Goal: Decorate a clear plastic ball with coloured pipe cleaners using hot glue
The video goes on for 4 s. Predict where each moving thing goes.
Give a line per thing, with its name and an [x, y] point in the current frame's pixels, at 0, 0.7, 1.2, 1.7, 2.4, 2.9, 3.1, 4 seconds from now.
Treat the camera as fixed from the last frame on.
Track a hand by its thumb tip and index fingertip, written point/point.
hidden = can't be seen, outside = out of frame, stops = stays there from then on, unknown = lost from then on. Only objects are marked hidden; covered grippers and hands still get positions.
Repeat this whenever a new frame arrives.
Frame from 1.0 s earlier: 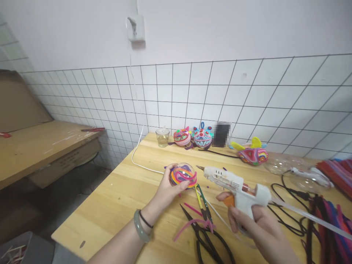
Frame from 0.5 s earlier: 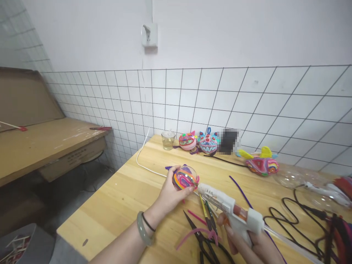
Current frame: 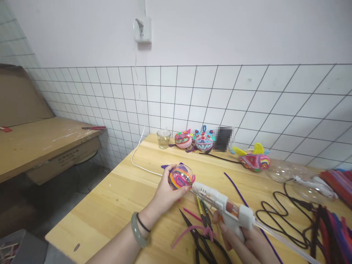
right hand: [221, 234]/[217, 213] [222, 230]/[216, 218] [222, 228]/[217, 221] [222, 223]/[217, 219] [223, 220]/[218, 221] [223, 219]/[218, 223] [223, 219]/[217, 218] [223, 221]/[219, 224]

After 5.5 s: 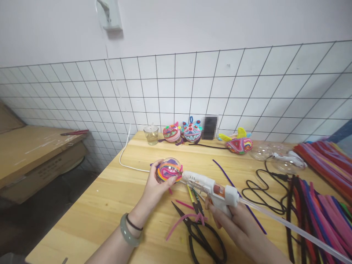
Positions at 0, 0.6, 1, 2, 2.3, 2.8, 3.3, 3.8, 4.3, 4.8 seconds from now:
clear plastic ball decorated with pipe cleaners and purple ears: [169, 171] [169, 171] [169, 171] [177, 178] [183, 183] [189, 189] stops
white hot glue gun: [213, 189] [225, 175] [220, 177] stops
short bent pink pipe cleaner piece: [200, 217] [200, 217] [200, 217] [198, 204] [199, 202] [203, 192] [200, 191] [199, 192] stops
long curved pink pipe cleaner: [181, 219] [181, 219] [181, 219] [182, 199] [182, 235] stops
left hand: [175, 176]/[164, 162] [174, 175]/[163, 162] [175, 177]/[163, 162] [185, 186]/[172, 168] [191, 192]/[178, 172] [197, 200]/[185, 177] [196, 196]/[186, 177] stops
right hand: [209, 207]/[208, 211] [220, 177]/[221, 187] [216, 180]/[225, 191] [203, 203]/[199, 202] [204, 203]/[202, 202] [207, 191]/[207, 191] [205, 191]/[207, 187] [203, 191]/[205, 187] [202, 192]/[204, 191] [201, 195]/[191, 186]

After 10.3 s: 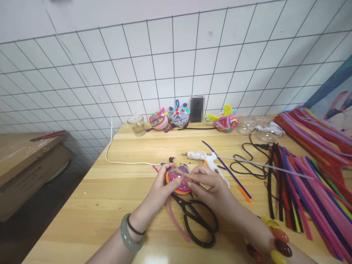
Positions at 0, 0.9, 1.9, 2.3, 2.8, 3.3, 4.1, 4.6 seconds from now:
right hand: [190, 183]/[179, 178] [188, 181]/[181, 173] [187, 182]/[179, 180] [187, 182]/[178, 174] [186, 183]/[177, 180] [187, 182]/[180, 179] [188, 181]/[180, 179] [188, 181]/[180, 171]

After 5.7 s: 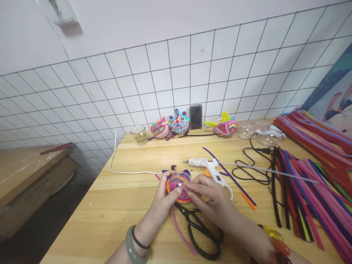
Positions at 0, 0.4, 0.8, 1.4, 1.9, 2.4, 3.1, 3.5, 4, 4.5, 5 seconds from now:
left hand: [182, 186]/[177, 175] [183, 186]/[177, 175] [183, 186]/[177, 175] [183, 186]/[177, 175] [183, 186]/[177, 175] [183, 186]/[176, 175] [183, 186]/[178, 175] [180, 183]/[177, 173] [177, 182]/[176, 173] [176, 182]/[174, 172] [172, 178]/[171, 171]
right hand: [191, 190]/[181, 188] [191, 191]/[181, 187] [191, 191]/[181, 188] [191, 191]/[181, 188] [190, 191]/[182, 188] [190, 191]/[181, 188] [191, 191]/[181, 183] [193, 191]/[180, 185] [194, 191]/[181, 182] [195, 191]/[184, 181] [192, 193]/[194, 202]

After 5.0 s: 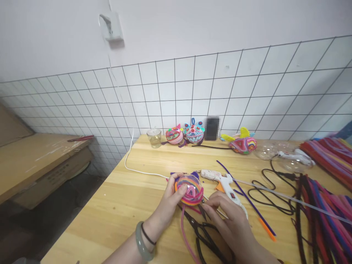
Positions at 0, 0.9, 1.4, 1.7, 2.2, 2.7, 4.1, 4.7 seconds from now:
clear plastic ball decorated with pipe cleaners and purple ears: [189, 191] [190, 192] [193, 196] [193, 197] [193, 197] [193, 196] [183, 185] [187, 188]
short bent pink pipe cleaner piece: [192, 191] [192, 192] [197, 198] [197, 198] [196, 198] [196, 198] [185, 185] [190, 190]
left hand: [187, 185]/[185, 177] [181, 180]/[186, 178] [194, 192]/[191, 183] [197, 195]/[190, 182] [196, 194]/[190, 183] [195, 193]/[190, 182] [180, 181]/[172, 165] [174, 180]/[178, 166]
right hand: [205, 204]/[208, 213] [204, 206]/[195, 194] [206, 205]/[198, 198] [205, 205]/[197, 199] [204, 204]/[196, 199] [206, 201]/[197, 190] [202, 207]/[206, 220] [203, 207]/[203, 215]

